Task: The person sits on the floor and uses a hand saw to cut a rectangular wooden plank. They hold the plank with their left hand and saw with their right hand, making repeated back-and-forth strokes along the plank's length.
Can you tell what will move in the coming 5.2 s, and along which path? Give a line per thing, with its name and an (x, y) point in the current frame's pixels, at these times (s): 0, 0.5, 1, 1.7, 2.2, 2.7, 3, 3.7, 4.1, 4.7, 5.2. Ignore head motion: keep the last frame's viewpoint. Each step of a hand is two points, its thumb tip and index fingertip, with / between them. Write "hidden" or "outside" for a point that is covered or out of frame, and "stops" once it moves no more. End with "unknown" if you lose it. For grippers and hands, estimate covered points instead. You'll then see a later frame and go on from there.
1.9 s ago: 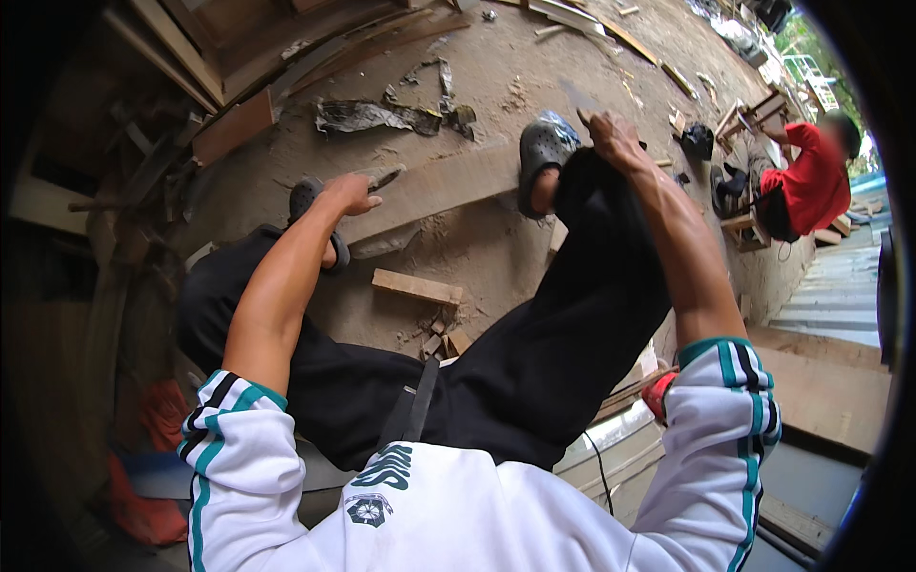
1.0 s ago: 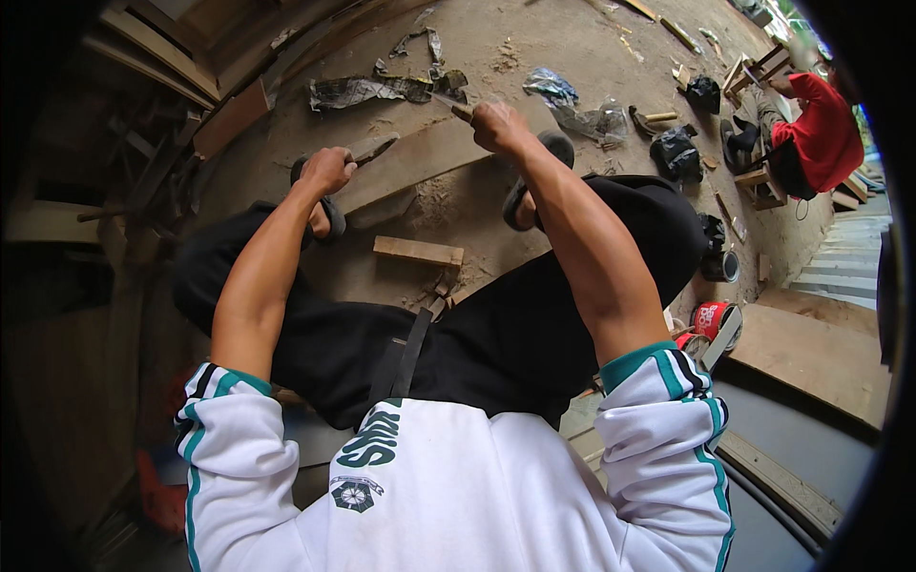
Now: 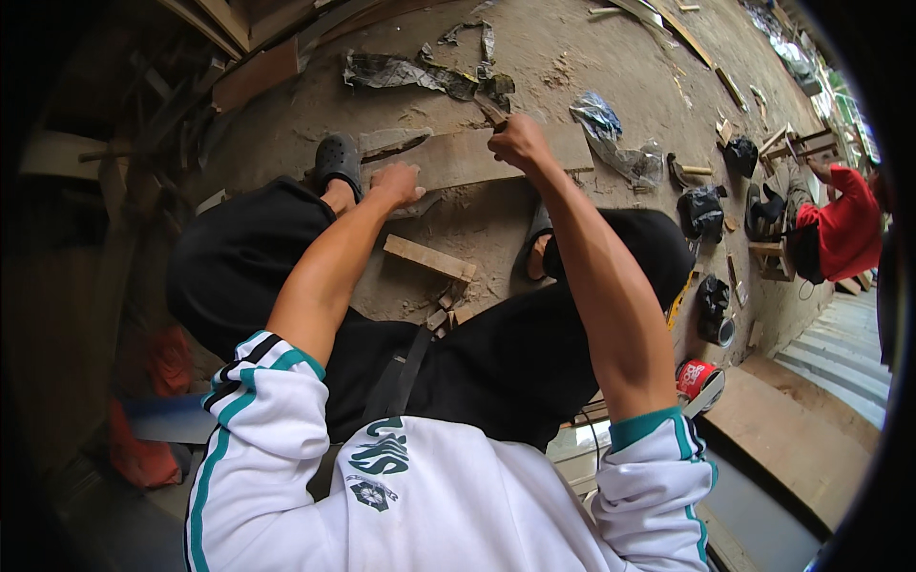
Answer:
hand saw with wooden handle: (494, 116) (471, 161) (473, 162) (465, 165) (473, 162) (464, 168) (465, 164) (462, 152) (460, 177) (461, 150) (466, 187)
left hand: (418, 193)/(412, 175) (434, 202)/(436, 171) (428, 202)/(440, 173) (423, 206)/(439, 176) (417, 196)/(438, 173) (417, 195)/(436, 172) stops
right hand: (490, 139)/(496, 144) (476, 180)/(484, 198) (481, 189)/(485, 210) (465, 190)/(474, 208) (469, 186)/(480, 208) (457, 194)/(472, 212) (461, 187)/(475, 212) (462, 182)/(470, 197) (461, 207)/(468, 220) (465, 182)/(470, 195) (465, 213)/(471, 226)

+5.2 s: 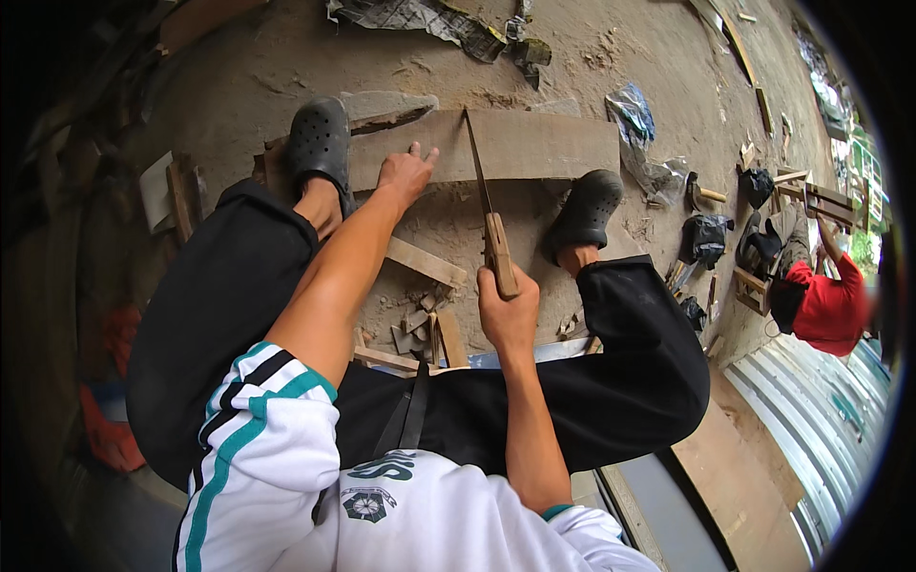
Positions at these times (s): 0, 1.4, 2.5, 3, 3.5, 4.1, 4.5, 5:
hand saw with wooden handle: (490, 212) (474, 219) (479, 189) (486, 185) (480, 223) (491, 175) (492, 181) (485, 224)
right hand: (484, 250)/(488, 263) (471, 257)/(473, 264) (478, 235)/(483, 248) (480, 243)/(480, 246) (471, 263)/(473, 268) (485, 223)/(490, 234) (486, 240)/(491, 253) (481, 270)/(483, 280)

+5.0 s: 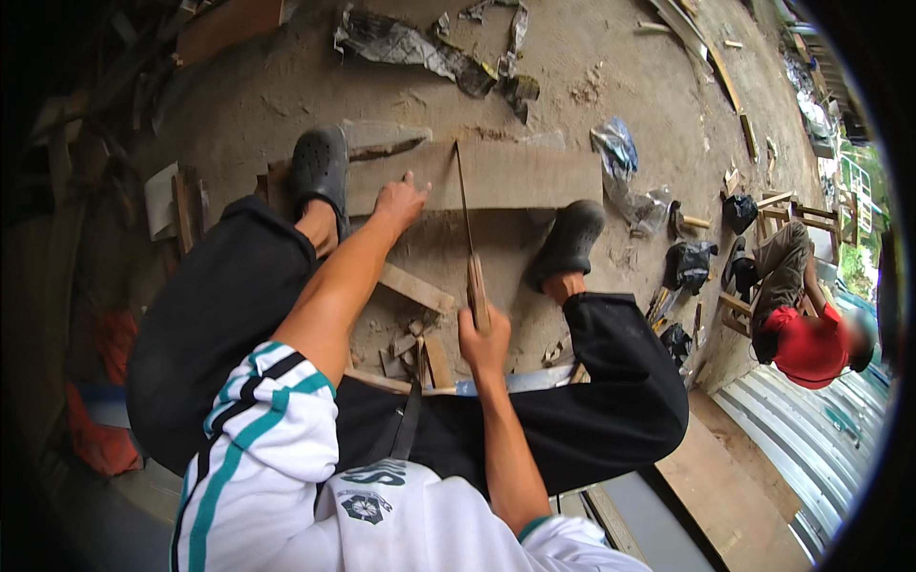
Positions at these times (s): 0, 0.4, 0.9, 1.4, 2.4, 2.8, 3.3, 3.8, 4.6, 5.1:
hand saw with wooden handle: (472, 250) (476, 221) (475, 211) (475, 245) (460, 252) (469, 233) (479, 190) (477, 219) (466, 192) (469, 190)
right hand: (467, 294)/(469, 304) (468, 269)/(470, 279) (466, 272)/(471, 285) (467, 288)/(470, 295) (457, 291)/(459, 300) (462, 272)/(466, 283) (469, 241)/(473, 252) (472, 271)/(477, 283) (458, 231)/(464, 245) (459, 227)/(464, 238)

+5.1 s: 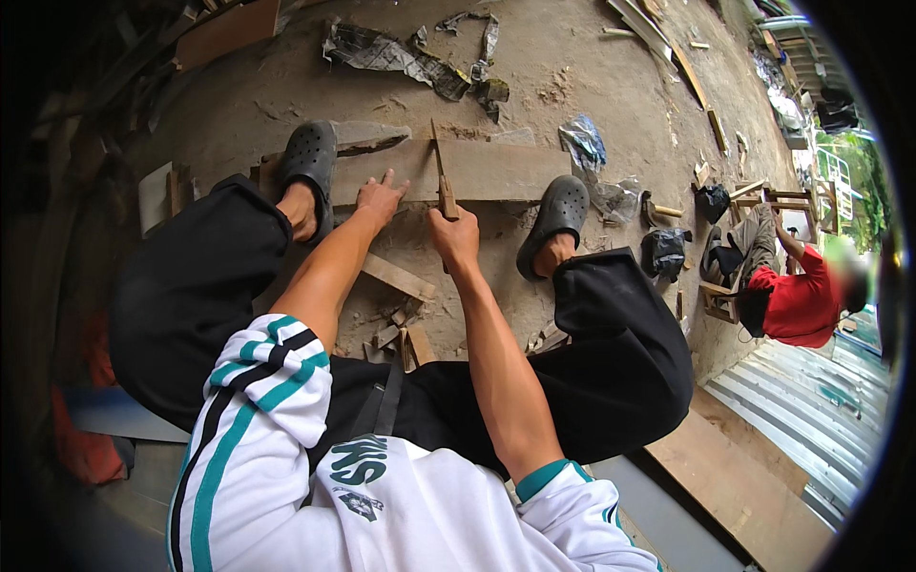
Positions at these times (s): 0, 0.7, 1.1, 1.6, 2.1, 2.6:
hand saw with wooden handle: (442, 177) (459, 208) (459, 219) (449, 176) (447, 209) (451, 202)
right hand: (435, 211)/(439, 223) (452, 246)/(456, 270) (455, 258)/(459, 276) (447, 223)/(450, 239) (446, 246)/(450, 261) (447, 245)/(451, 258)

